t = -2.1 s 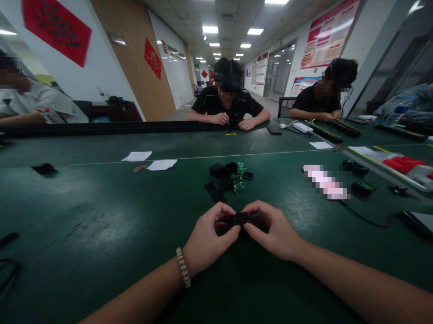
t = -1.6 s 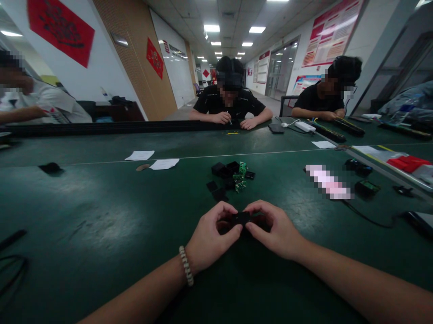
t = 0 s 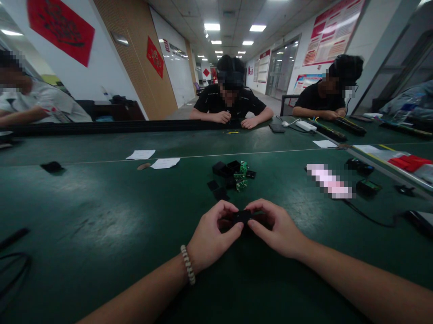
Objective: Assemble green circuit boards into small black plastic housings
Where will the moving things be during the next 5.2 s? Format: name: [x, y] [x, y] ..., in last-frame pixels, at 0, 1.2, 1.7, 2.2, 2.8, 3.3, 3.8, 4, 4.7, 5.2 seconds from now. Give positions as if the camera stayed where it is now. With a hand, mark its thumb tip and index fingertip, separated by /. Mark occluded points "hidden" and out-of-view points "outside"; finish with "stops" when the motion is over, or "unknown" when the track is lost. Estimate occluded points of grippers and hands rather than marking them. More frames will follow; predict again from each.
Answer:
left hand: [243, 224]/[240, 214] [243, 225]/[240, 215] [243, 226]/[243, 218] [243, 227]/[243, 218] [244, 224]/[244, 218] [242, 225]/[242, 220] [242, 227]/[242, 223] [242, 225]/[242, 222] [239, 220]/[240, 218] [241, 223]/[240, 222]

